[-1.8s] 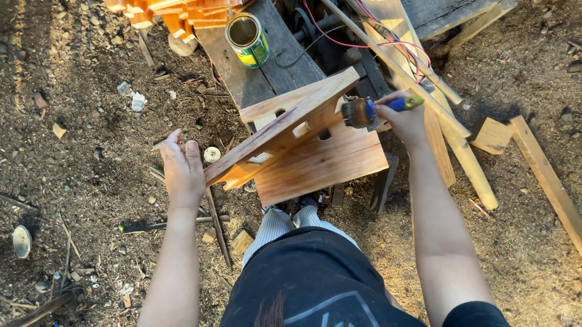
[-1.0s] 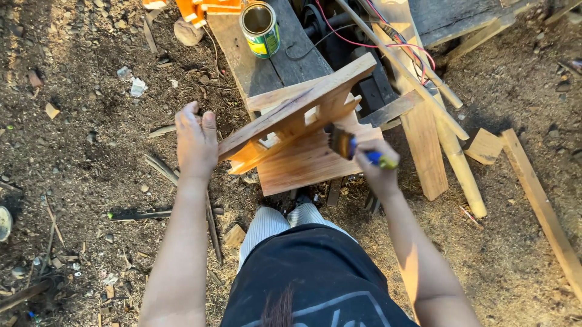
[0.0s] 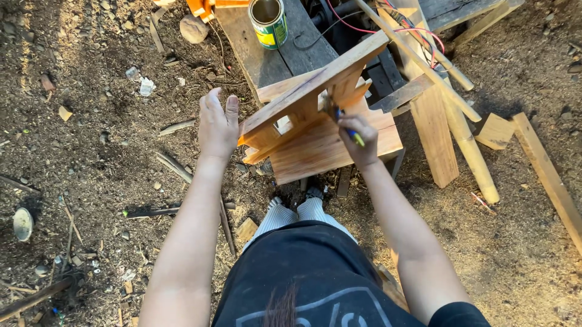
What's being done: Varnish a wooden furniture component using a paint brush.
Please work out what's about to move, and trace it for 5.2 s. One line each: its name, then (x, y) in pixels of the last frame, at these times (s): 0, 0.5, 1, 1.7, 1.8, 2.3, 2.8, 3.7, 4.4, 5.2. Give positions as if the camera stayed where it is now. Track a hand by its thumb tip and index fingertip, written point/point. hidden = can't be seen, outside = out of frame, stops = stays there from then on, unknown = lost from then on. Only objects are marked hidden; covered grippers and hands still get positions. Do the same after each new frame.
slotted wooden furniture panel: (311, 100) (306, 101) (304, 99) (293, 98) (293, 101) (292, 99) (290, 98) (285, 97) (287, 96) (290, 97)
blue-handled paint brush: (342, 120) (336, 116) (294, 152) (291, 144) (299, 147) (279, 149) (292, 156) (223, 183) (226, 177) (229, 172)
right hand: (338, 127)/(339, 124) (333, 122)/(334, 117) (292, 156)/(293, 152) (286, 147)/(286, 144) (294, 146)/(294, 143) (278, 152)/(275, 149) (285, 160)/(286, 157) (222, 183)/(216, 175) (218, 189)/(213, 183) (222, 186)/(218, 181)

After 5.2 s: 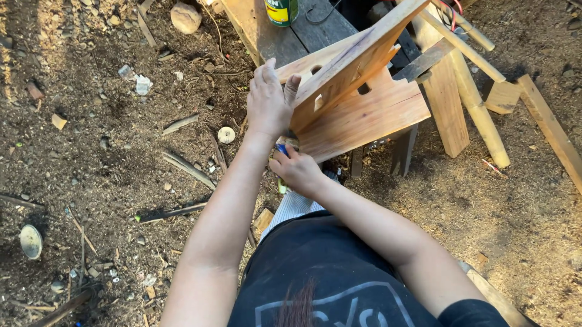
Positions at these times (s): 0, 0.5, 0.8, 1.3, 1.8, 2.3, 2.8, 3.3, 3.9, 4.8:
slotted wooden furniture panel: (350, 71) (349, 71) (351, 77) (353, 78) (354, 72) (359, 68) (367, 69) stops
blue-handled paint brush: (285, 156) (338, 143) (345, 132) (346, 127) (353, 128) (386, 101) (397, 94) (441, 107) (458, 42) (443, 42)
left hand: (299, 79)/(269, 62) (302, 80)/(270, 61) (302, 78)/(271, 59) (301, 77)/(272, 61) (302, 77)/(272, 61) (305, 76)/(272, 59) (311, 76)/(274, 62) (297, 75)/(282, 71) (289, 80)/(283, 76) (286, 79)/(276, 75)
right hand: (279, 171)/(275, 167) (331, 148)/(332, 145) (342, 137)/(344, 134) (345, 135)/(346, 133) (348, 135)/(349, 131) (380, 110)/(381, 107) (395, 104)/(396, 99) (449, 95)/(448, 96) (458, 39)/(458, 34) (446, 36)/(445, 32)

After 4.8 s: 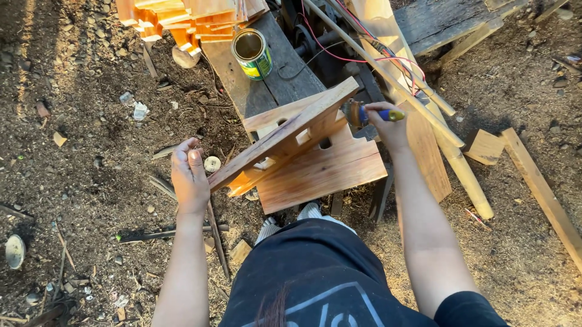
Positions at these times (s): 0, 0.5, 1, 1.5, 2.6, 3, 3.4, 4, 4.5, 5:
slotted wooden furniture panel: (286, 141) (287, 142) (283, 142) (273, 140) (260, 142) (264, 150) (259, 158) (261, 148) (300, 143) (288, 151)
blue-handled paint brush: (371, 114) (381, 120) (369, 121) (247, 219) (231, 210) (325, 190) (268, 167) (246, 173) (247, 182) (221, 167)
left hand: (195, 150)/(195, 142) (196, 151)/(193, 142) (201, 150)/(193, 139) (212, 139)/(196, 126) (202, 141)/(194, 127) (188, 153)/(193, 142) (185, 155)/(189, 142) (164, 175)/(174, 165) (209, 196)/(234, 192) (188, 192)/(217, 178)
right hand: (373, 108)/(372, 104) (377, 116)/(378, 112) (370, 120)/(369, 116) (242, 227)/(239, 220) (234, 214)/(234, 208) (327, 180)/(332, 166) (257, 161)/(251, 140) (211, 183)/(215, 184) (211, 192)/(217, 190) (229, 168)/(232, 165)

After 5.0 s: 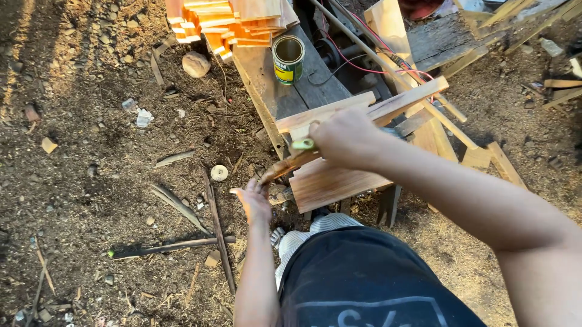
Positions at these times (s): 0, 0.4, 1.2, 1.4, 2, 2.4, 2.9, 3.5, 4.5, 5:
slotted wooden furniture panel: (350, 136) (321, 151) (357, 161) (364, 161) (387, 158) (390, 154) (389, 155) (382, 157) (383, 152) (382, 152)
blue-handled paint brush: (314, 143) (427, 117) (434, 149) (435, 150) (444, 156) (506, 228) (510, 244) (465, 169) (455, 182) (402, 171)
left hand: (232, 188)/(255, 176) (181, 181)/(174, 143) (277, 188)/(257, 157) (277, 186)/(275, 172) (311, 193)/(313, 185) (311, 197)/(317, 185) (308, 200)/(315, 186) (306, 193)/(318, 183) (315, 179)/(314, 168) (304, 176)/(312, 168)
right hand: (323, 143)/(325, 141) (403, 131)/(402, 112) (424, 144)/(422, 139) (426, 146)/(422, 138) (445, 148)/(449, 141) (508, 223)/(504, 221) (501, 241)/(510, 239) (455, 165)/(467, 173) (459, 177)/(468, 180) (399, 165)/(401, 172)

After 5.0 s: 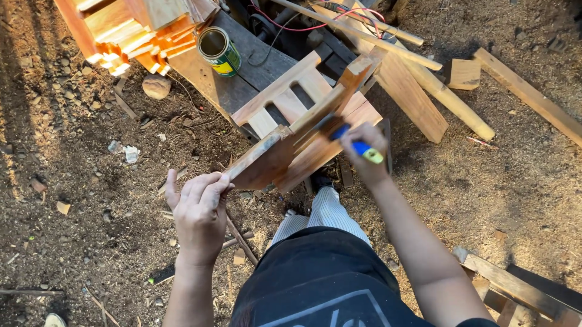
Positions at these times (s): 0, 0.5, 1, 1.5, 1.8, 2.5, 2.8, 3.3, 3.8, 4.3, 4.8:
blue-handled paint brush: (348, 138) (351, 130) (339, 159) (328, 147) (334, 144) (374, 128) (359, 130) (392, 149) (371, 120) (354, 147) (371, 165)
left hand: (227, 187)/(228, 177) (230, 186)/(230, 177) (228, 187)/(228, 168) (227, 187)/(232, 168) (223, 187)/(230, 168) (223, 185)/(231, 166) (223, 187)/(232, 166) (226, 187)/(233, 167) (220, 192)/(228, 172) (231, 189)/(232, 170) (225, 185)/(219, 167)
right hand: (344, 133)/(347, 140) (348, 125)/(355, 132) (338, 157)/(344, 161) (321, 144)/(325, 146) (331, 143)/(335, 146) (406, 128)/(390, 132) (398, 136)/(373, 136) (434, 159)/(402, 149) (399, 132)/(386, 131) (383, 156)/(372, 156) (403, 183)/(390, 181)

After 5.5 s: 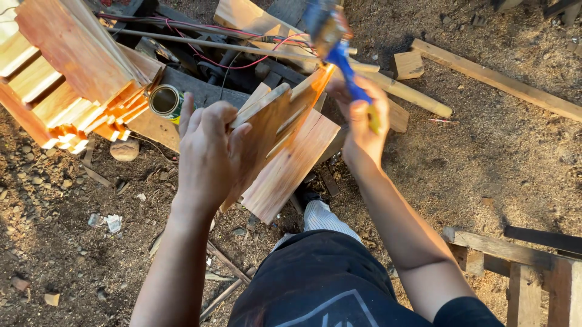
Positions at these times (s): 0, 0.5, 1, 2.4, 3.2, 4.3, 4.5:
slotted wooden furniture panel: (271, 127) (289, 97) (295, 86) (283, 122) (274, 108) (246, 119) (257, 126)
blue-handled paint brush: (338, 56) (296, 17) (313, 0) (332, 19) (308, 29) (160, 79) (164, 79)
left hand: (245, 125)/(230, 112) (290, 73)/(277, 51) (313, 59)/(282, 19) (205, 198)/(216, 191) (202, 138)/(181, 133) (234, 150)/(203, 148) (237, 153)/(216, 151)
right hand: (358, 108)/(357, 81) (298, 60)/(299, 41) (318, 30)/(322, 21) (356, 18)/(353, 23) (324, 16)/(320, 23) (156, 80)/(159, 75) (163, 82)/(165, 77)

